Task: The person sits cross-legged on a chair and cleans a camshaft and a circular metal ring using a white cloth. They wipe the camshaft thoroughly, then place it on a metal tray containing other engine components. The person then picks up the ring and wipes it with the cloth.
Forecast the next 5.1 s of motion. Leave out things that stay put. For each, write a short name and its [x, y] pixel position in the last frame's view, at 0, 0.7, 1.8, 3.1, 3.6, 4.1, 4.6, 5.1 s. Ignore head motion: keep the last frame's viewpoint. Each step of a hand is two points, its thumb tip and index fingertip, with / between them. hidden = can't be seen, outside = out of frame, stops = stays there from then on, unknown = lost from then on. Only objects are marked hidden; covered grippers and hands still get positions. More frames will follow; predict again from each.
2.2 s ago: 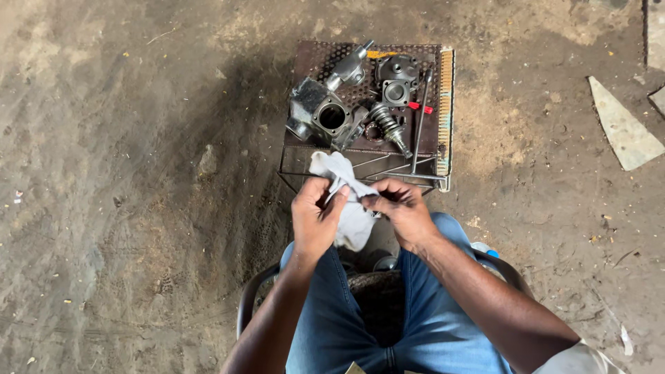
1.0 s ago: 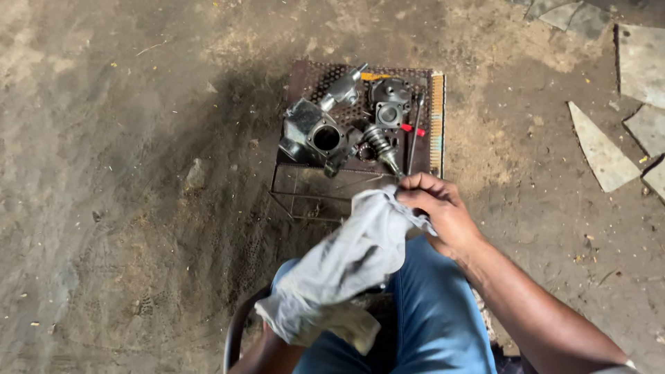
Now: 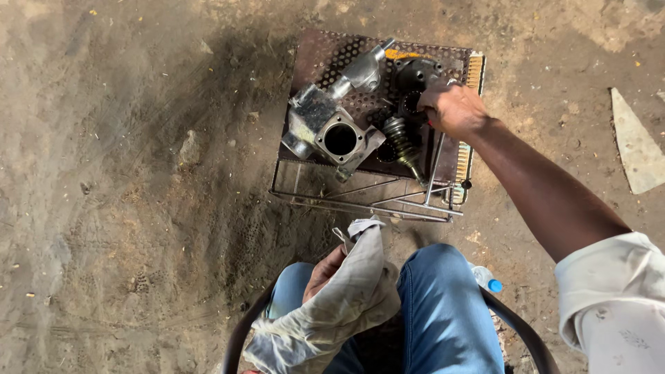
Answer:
white cloth: [335, 301] [321, 311] [378, 296] [388, 308] [388, 302] [390, 291] [393, 301] [386, 291]
ball bearing ring: [386, 154] hidden [397, 260] [400, 257] [408, 254] [401, 264] [398, 263] [405, 273]
left hand: [353, 262]/[367, 245] [323, 260]/[341, 246] [378, 282]/[380, 263] [386, 286]/[375, 263] [386, 293]/[390, 264] [400, 295]/[404, 290] [400, 290]/[405, 293] [387, 277]/[397, 277]
right hand: [431, 113]/[418, 105] [390, 164]/[395, 165] [421, 268]/[402, 266] [431, 264]/[412, 271] [433, 260]/[415, 268] [427, 286]/[418, 274] [418, 284]/[415, 269] [419, 295]/[419, 272]

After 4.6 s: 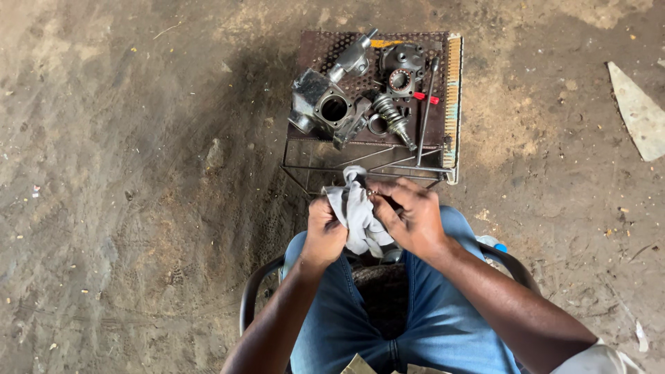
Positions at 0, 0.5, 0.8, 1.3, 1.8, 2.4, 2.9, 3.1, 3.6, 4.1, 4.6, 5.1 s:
white cloth: [359, 214] [356, 212] [356, 204] [349, 206] [353, 213] [348, 212] [353, 212] [347, 212] [346, 209] [347, 213] [348, 212] [351, 207]
left hand: [364, 205]/[368, 206] [357, 201]/[364, 199] [363, 212]/[369, 206] [355, 205]/[359, 191] [356, 211]/[359, 197] [356, 213]/[360, 200] [358, 207]/[361, 196] [354, 204]/[356, 195] [352, 204]/[352, 192] [354, 206]/[355, 197] [357, 205]/[360, 200] [358, 207]/[360, 201]

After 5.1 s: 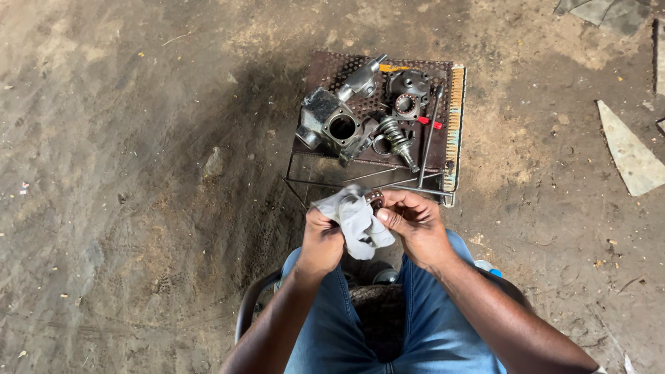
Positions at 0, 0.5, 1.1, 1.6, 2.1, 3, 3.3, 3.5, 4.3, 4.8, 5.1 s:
white cloth: [356, 219] [355, 221] [344, 219] [359, 223] [362, 230] [378, 216] [387, 208] [386, 208] [385, 205] [382, 214] [380, 207]
ball bearing ring: [375, 202] [377, 205] [388, 196] [354, 200] [362, 211] [386, 187] [393, 180] [394, 180] [386, 188] [384, 201] [378, 195]
left hand: [363, 219]/[366, 213] [361, 217]/[361, 213] [312, 203]/[340, 192] [336, 208]/[351, 203] [341, 203]/[354, 199] [321, 201]/[309, 177] [329, 204]/[320, 184] [330, 204]/[321, 182] [339, 208]/[333, 182] [351, 208]/[346, 182] [346, 206]/[339, 175]
right hand: [382, 216]/[379, 202] [383, 218]/[382, 206] [398, 206]/[397, 198] [405, 193]/[397, 185] [389, 212]/[376, 205] [407, 198]/[396, 192] [413, 191]/[403, 185] [417, 188]/[405, 183] [408, 186]/[398, 176] [402, 191]/[391, 182] [401, 190]/[397, 182]

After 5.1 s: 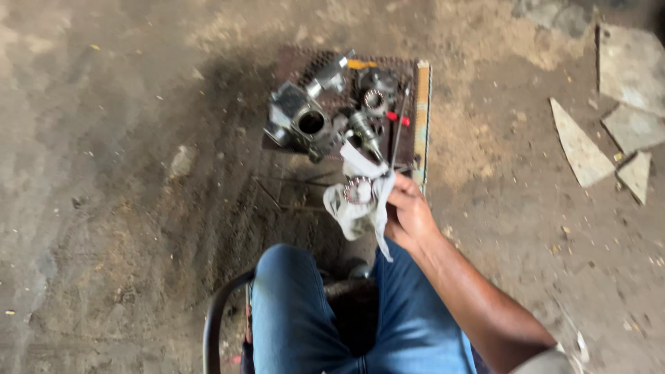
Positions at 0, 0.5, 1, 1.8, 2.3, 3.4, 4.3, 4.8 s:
white cloth: [361, 203] [370, 217] [360, 227] [364, 226] [356, 225] [361, 218] [367, 228] [365, 231]
ball bearing ring: [359, 190] [355, 215] [344, 211] [347, 212] [337, 207] [334, 206] [347, 207] [341, 208]
left hand: [328, 201]/[320, 170] [360, 235]/[355, 198] [359, 231]/[340, 192] [359, 232]/[345, 188] [353, 229]/[332, 189] [353, 226]/[334, 185] [351, 228]/[344, 187] [358, 230]/[332, 189]
right hand: [381, 185]/[376, 178] [371, 201]/[368, 194] [363, 212]/[355, 202] [366, 208]/[364, 197] [361, 214]/[361, 207] [378, 193]/[367, 186] [366, 213]/[361, 200] [368, 216]/[360, 204]

